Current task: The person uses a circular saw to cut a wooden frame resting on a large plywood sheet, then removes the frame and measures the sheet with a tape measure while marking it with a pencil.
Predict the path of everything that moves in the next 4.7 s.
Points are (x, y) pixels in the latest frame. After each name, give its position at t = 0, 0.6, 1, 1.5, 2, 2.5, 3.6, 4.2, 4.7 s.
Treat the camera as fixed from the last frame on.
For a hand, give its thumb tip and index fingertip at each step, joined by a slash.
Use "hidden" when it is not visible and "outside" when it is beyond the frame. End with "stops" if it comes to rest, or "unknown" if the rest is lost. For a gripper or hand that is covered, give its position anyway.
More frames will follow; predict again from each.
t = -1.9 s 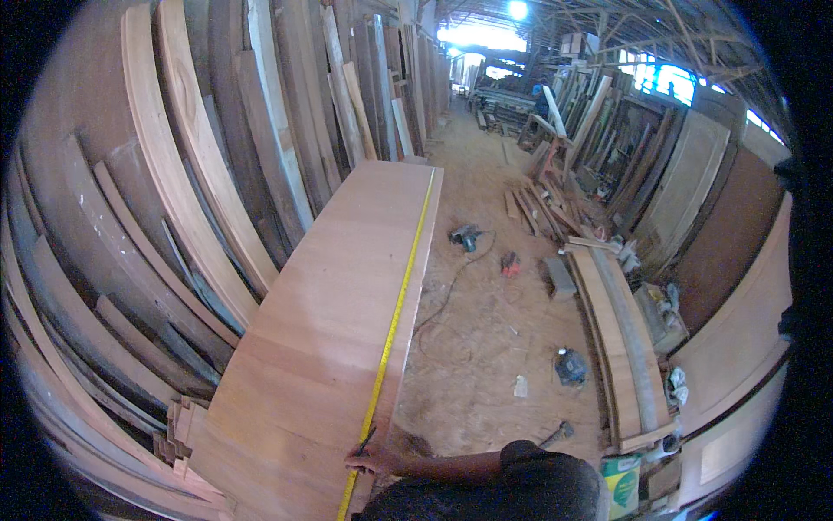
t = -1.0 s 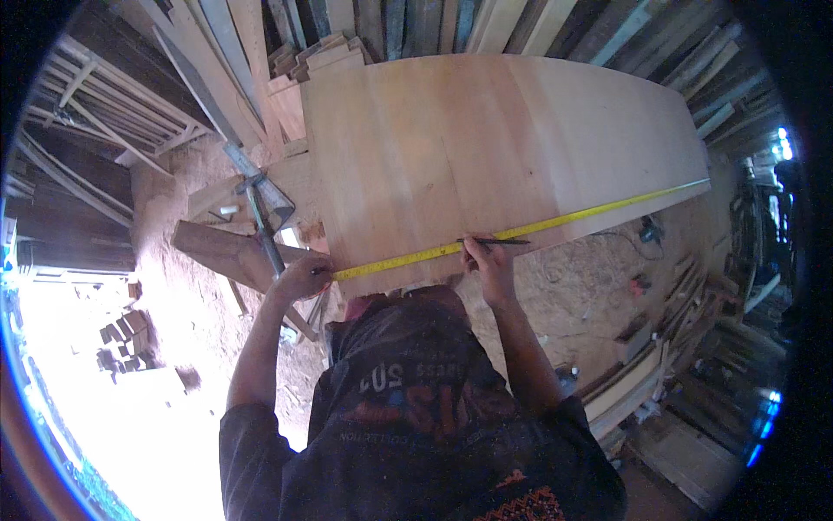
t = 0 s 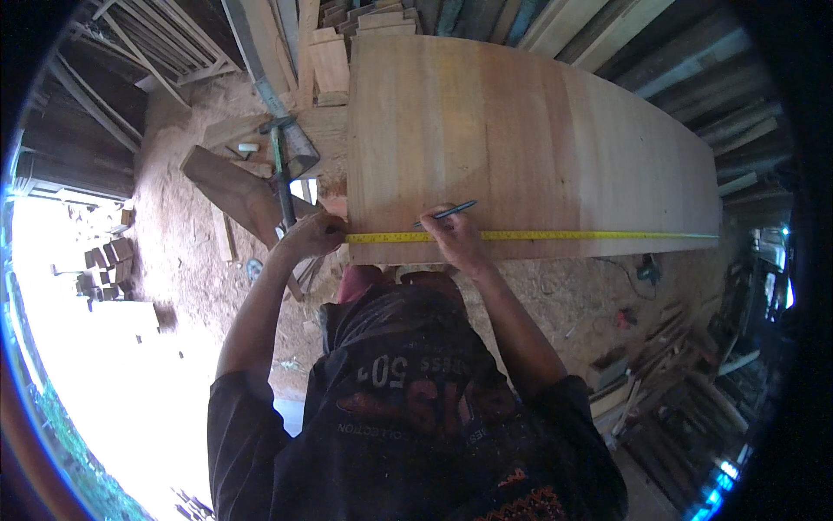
yellow tape measure: (523, 236) (543, 235) (553, 233) (533, 240) stops
dark pencil: (446, 212) (464, 214) (462, 209) (458, 218) (452, 222) (449, 222) stops
right hand: (424, 218)/(425, 214) (453, 207)/(445, 194) (433, 215)/(429, 214) (434, 222)/(434, 228) (427, 227)/(429, 227) (425, 228)/(426, 228) stops

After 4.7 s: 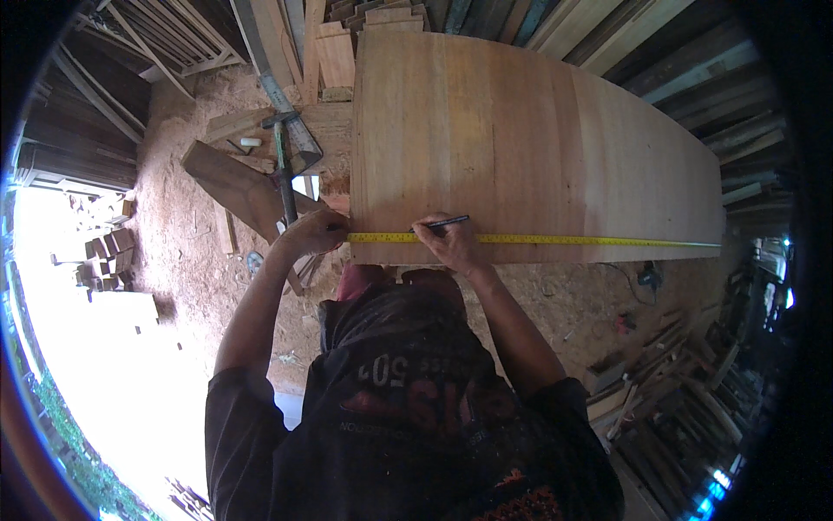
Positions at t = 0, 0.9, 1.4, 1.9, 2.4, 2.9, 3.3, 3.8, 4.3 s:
yellow tape measure: (526, 240) (525, 241) (525, 241) (525, 242) (527, 243) (527, 244) (545, 247) (582, 226) (581, 151)
dark pencil: (441, 221) (441, 223) (439, 222) (442, 225) (451, 226) (456, 230) (508, 250) (596, 235) (595, 165)
left hand: (343, 235)/(344, 233) (342, 237)/(344, 235) (342, 238)/(343, 234) (341, 239)/(342, 238) (342, 241)/(340, 238) (340, 243)/(339, 241) (334, 236)/(331, 234) (306, 225)/(310, 225) (308, 159)/(310, 157)
right hand: (417, 229)/(419, 227) (416, 231)/(418, 228) (416, 232)/(418, 229) (416, 232)/(418, 230) (424, 228)/(424, 230) (433, 230)/(431, 230) (503, 238)/(496, 232) (601, 220)/(603, 221) (595, 149)/(599, 151)

